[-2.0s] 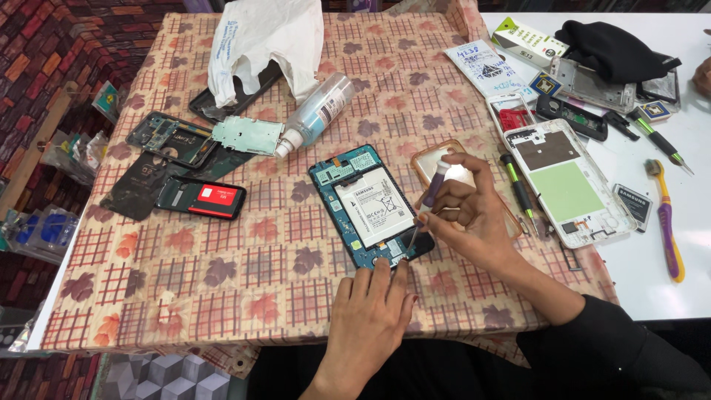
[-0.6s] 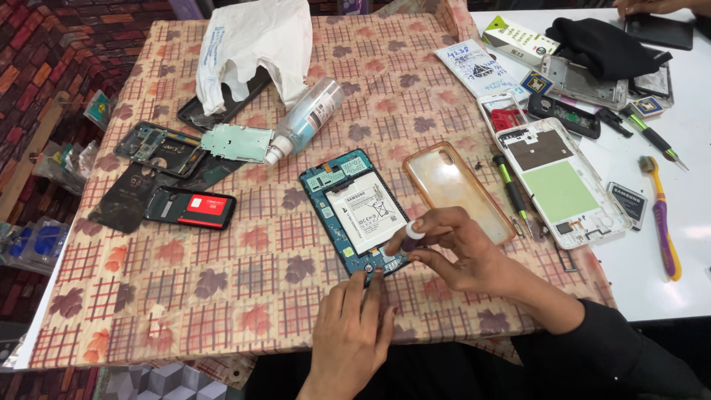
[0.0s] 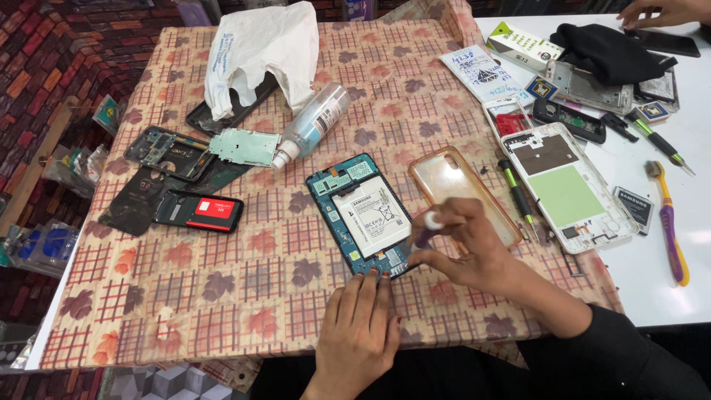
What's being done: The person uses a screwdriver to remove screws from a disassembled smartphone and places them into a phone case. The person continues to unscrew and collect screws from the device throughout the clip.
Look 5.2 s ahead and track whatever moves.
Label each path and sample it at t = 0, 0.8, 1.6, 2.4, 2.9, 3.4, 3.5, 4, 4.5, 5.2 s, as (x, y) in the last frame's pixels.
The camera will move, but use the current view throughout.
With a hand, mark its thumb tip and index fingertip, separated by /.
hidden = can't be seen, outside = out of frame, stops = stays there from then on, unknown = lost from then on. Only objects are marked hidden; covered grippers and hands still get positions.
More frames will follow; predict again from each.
purple precision screwdriver with white cap: (423, 234) (421, 236) (478, 171) (474, 179) (430, 218) (424, 218) stops
left hand: (396, 316)/(381, 277) (414, 357)/(380, 282) stops
right hand: (416, 257)/(434, 219) (427, 256)/(435, 215) (469, 193)/(510, 137) (470, 198)/(495, 142) (428, 237)/(451, 178) (420, 243)/(442, 183) stops

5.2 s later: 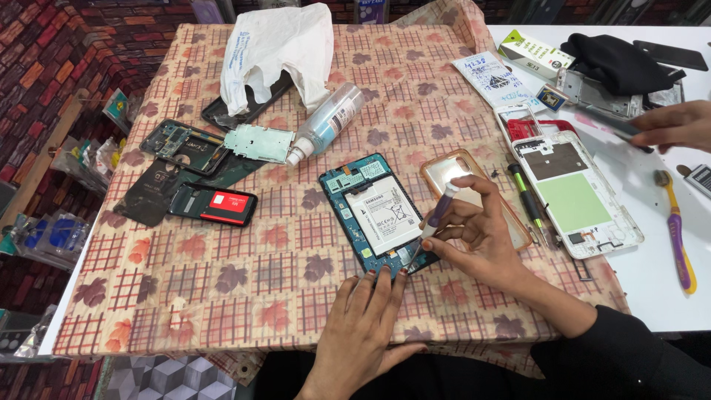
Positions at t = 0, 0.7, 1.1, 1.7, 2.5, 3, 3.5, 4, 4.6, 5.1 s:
purple precision screwdriver with white cap: (437, 218) (436, 230) (431, 243) (431, 248) (424, 247) (422, 248) (449, 197) (435, 203) (433, 210) (424, 232)
left hand: (424, 350)/(394, 276) (422, 348)/(395, 275) (425, 352)/(391, 281) (426, 350)/(390, 283) (425, 349)/(391, 281) (427, 350)/(391, 283) (426, 348)/(393, 280) (423, 342)/(389, 286) (413, 331)/(388, 285) (418, 336)/(393, 285)
right hand: (431, 241)/(454, 183) (430, 251)/(457, 202) (421, 264)/(445, 227) (418, 269)/(440, 232) (414, 271)/(437, 234) (418, 267)/(439, 229) (440, 213)/(474, 163) (429, 226)/(449, 169) (428, 237)/(446, 173) (424, 255)/(430, 198)

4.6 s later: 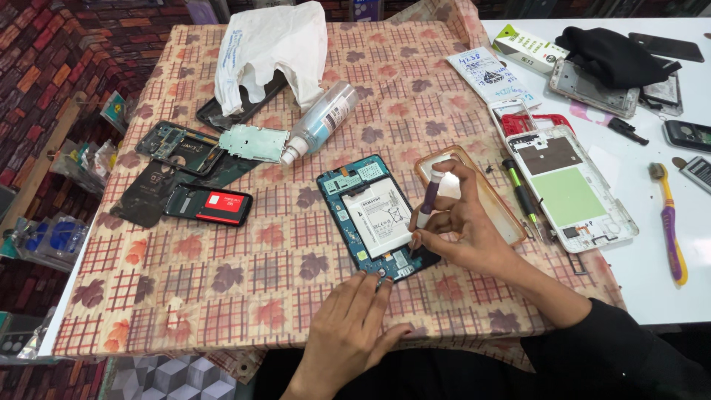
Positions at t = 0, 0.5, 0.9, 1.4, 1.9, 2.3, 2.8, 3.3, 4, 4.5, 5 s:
purple precision screwdriver with white cap: (427, 207) (418, 229) (419, 243) (420, 242) (420, 266) (421, 264) (422, 260) (425, 255) (463, 204) (491, 174) (520, 154)
left hand: (409, 328)/(383, 282) (413, 333)/(388, 282) (412, 335)/(394, 286) (411, 333)/(398, 285) (413, 337)/(395, 284) (414, 336)/(396, 283) (396, 291)/(391, 277) (405, 295)/(403, 273) (393, 294)/(403, 280) (398, 291)/(410, 278) (473, 257)/(492, 226)
right hand: (422, 234)/(438, 170) (418, 252)/(423, 195) (421, 268)/(424, 215) (420, 270)/(424, 217) (432, 284)/(430, 255) (430, 281)/(427, 251) (431, 284)/(434, 250) (424, 276)/(430, 236) (458, 221)/(488, 164) (490, 186)/(528, 127) (525, 161)/(569, 112)

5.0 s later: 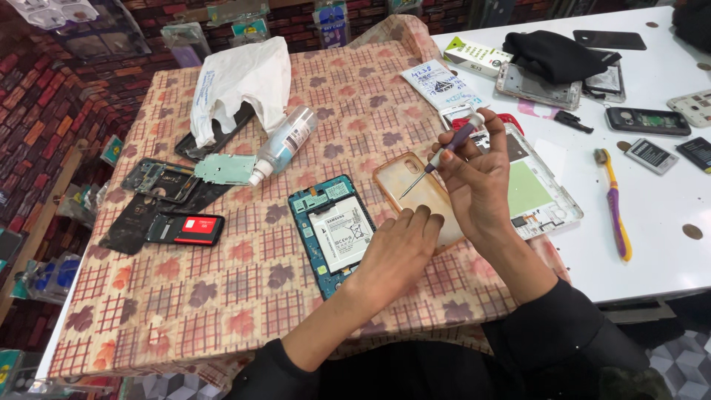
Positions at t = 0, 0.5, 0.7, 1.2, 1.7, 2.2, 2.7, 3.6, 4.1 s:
purple precision screwdriver with white cap: (444, 152) (372, 227) (365, 236) (358, 242) (357, 242) (345, 260) (350, 260) (346, 258) (363, 226)
left hand: (420, 249)/(431, 219) (341, 298)/(341, 286) (337, 299)/(335, 288) (332, 300)/(331, 286) (334, 298)/(331, 285) (332, 298)/(330, 283) (336, 294)/(333, 283) (332, 295)/(342, 275) (333, 297)/(340, 280)
right hand: (446, 158)/(482, 112) (371, 248)/(376, 194) (364, 259)/(368, 210) (360, 263)/(364, 217) (361, 263)/(364, 218) (349, 281)/(351, 245) (357, 274)/(355, 244) (356, 271)/(354, 243) (369, 239)/(377, 199)

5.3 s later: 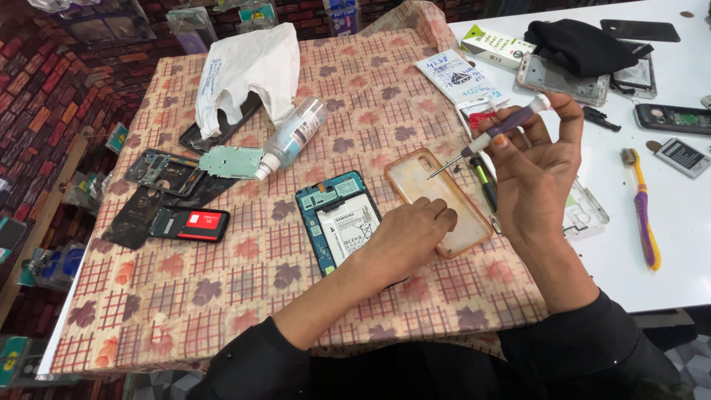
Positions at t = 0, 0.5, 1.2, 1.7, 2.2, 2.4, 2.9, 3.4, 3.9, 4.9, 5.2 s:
purple precision screwdriver with white cap: (491, 134) (480, 139) (465, 147) (448, 159) (411, 190) (397, 202) (393, 210) (389, 223) (386, 219) (424, 181) (449, 156)
opened teal smartphone with white Samsung battery: (349, 232) (349, 232) (349, 233) (331, 251) (316, 251) (327, 242) stops
left hand: (429, 244)/(446, 224) (443, 232)/(449, 222) (399, 280)/(383, 230) (353, 303)/(345, 298) (349, 281)/(339, 204) (342, 288)/(368, 200) (378, 272)/(383, 209) (379, 262)/(382, 219) (382, 252)/(374, 244) (377, 250)/(391, 225) (420, 234)/(428, 218)
right hand: (497, 140)/(550, 96) (481, 144)/(533, 99) (463, 153)/(512, 125) (448, 165)/(488, 136) (410, 198)/(433, 162) (396, 216)/(410, 177) (395, 224)/(405, 187) (400, 240)/(400, 212) (396, 237)/(395, 210) (423, 182)/(445, 148) (441, 155)/(473, 122)

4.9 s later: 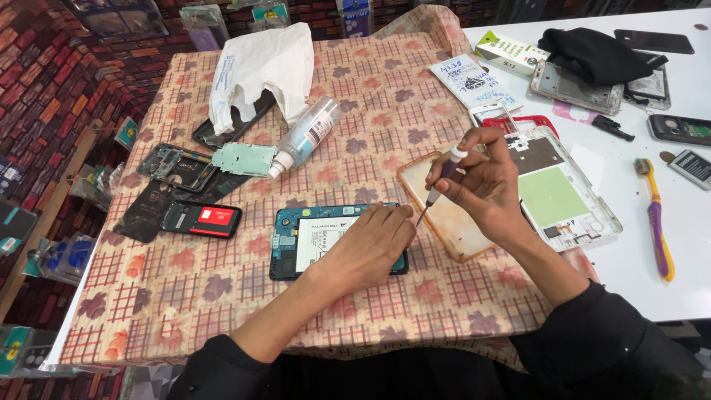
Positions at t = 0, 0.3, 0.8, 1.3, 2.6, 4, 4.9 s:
purple precision screwdriver with white cap: (441, 181) (466, 157) (459, 158) (419, 184) (401, 187) (428, 159) (447, 146)
left hand: (390, 250)/(405, 225) (434, 235)/(442, 219) (399, 210)/(400, 197) (386, 219)/(383, 205) (389, 217)/(391, 199) (392, 211)/(394, 191) (429, 217)/(431, 208)
right hand: (440, 183)/(463, 149) (459, 156)/(491, 125) (459, 155)/(488, 130) (422, 180)/(444, 159) (407, 194)/(411, 166) (427, 165)/(450, 130) (448, 145)/(475, 117)

